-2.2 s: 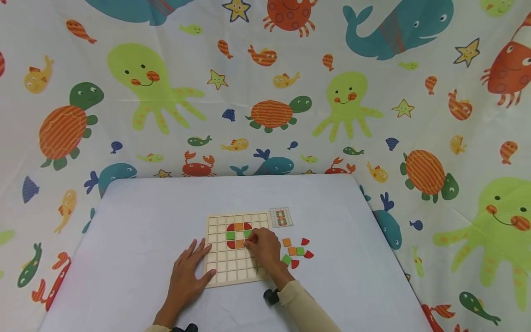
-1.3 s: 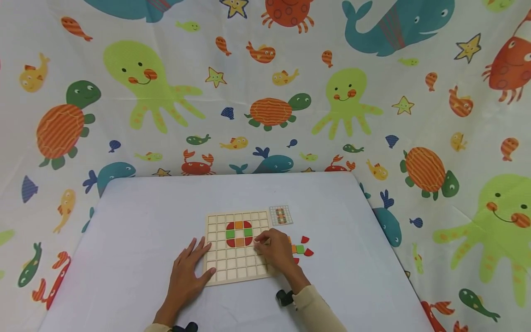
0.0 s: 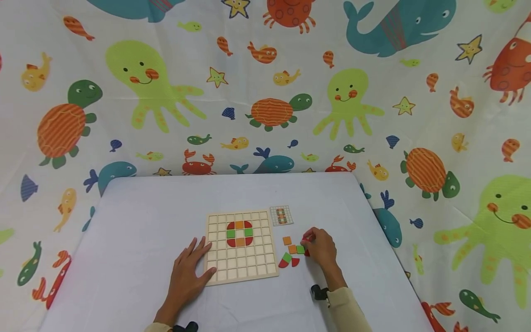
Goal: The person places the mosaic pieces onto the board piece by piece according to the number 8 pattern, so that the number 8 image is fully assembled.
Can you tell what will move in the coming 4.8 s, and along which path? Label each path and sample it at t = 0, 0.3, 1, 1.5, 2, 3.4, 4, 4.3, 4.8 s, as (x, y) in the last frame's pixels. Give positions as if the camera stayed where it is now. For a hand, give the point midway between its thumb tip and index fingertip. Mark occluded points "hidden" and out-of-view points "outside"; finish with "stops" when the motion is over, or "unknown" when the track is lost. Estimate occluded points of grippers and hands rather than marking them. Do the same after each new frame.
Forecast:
red quarter-circle tile: (304, 241) (302, 241) (261, 239) (232, 251) stops
orange square tile: (287, 241) (287, 241) (287, 241) (287, 241) (287, 241) (287, 241) (287, 241) (286, 241) (272, 239)
right hand: (300, 242) (299, 241) (256, 241) (226, 253) (229, 253) (252, 244) (283, 241) (283, 242) (269, 239)

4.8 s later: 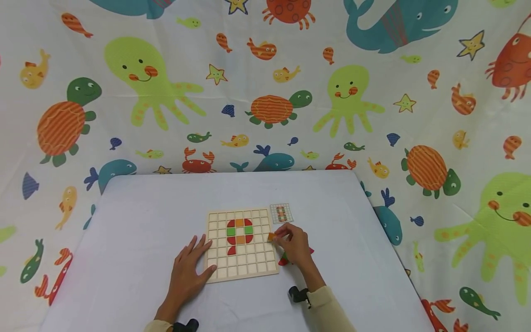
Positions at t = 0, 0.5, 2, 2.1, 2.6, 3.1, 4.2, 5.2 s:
orange square tile: (272, 237) (245, 245) (241, 249) stops
red quarter-circle tile: (283, 262) (283, 262) (283, 262) (283, 262) (282, 262) (281, 251) (252, 248) (250, 249)
right hand: (269, 238) (242, 245) (271, 250) (275, 253) (278, 264) (278, 253) (246, 248) (270, 246)

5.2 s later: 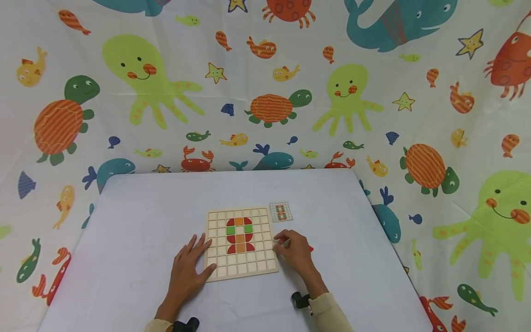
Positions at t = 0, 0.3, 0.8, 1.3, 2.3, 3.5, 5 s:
green square tile: (300, 245) (300, 245) (300, 245) (299, 246) (249, 254) (232, 259) (232, 259)
green square tile: (288, 251) (288, 251) (288, 251) (288, 251) (288, 251) (288, 251) (275, 253)
right hand: (270, 245) (292, 244) (299, 248) (298, 247) (245, 254) (235, 258) (271, 251)

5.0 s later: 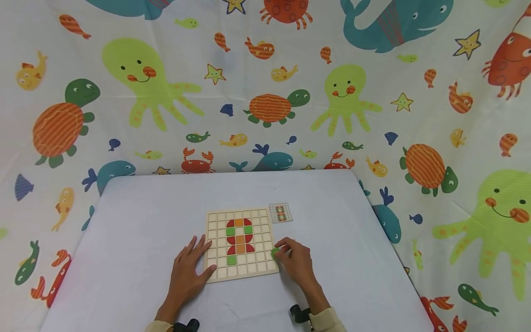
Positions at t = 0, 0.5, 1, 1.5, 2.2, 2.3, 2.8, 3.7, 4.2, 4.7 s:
green square tile: (275, 254) (251, 260) (248, 261) (249, 258) stops
right hand: (271, 251) (247, 258) (244, 260) (245, 257) (256, 255) (264, 252) (291, 250) stops

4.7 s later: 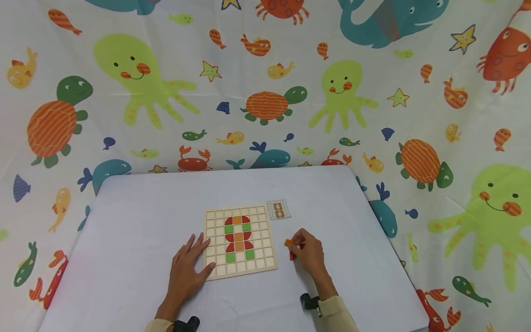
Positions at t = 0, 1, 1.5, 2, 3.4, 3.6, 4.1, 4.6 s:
orange square tile: (289, 243) (240, 267) stops
red quarter-circle tile: (292, 256) (292, 256) (293, 257) (293, 257) (231, 267) stops
right hand: (286, 245) (236, 266) (270, 257) (286, 256) (225, 268) (226, 268) (269, 251) (299, 247)

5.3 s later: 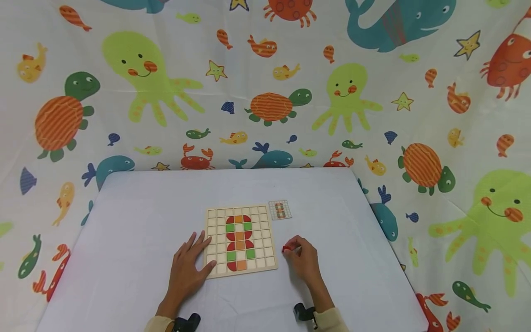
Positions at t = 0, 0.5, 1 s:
red quarter-circle tile: (286, 249) (256, 263) (252, 265)
right hand: (281, 250) (248, 263) (247, 265)

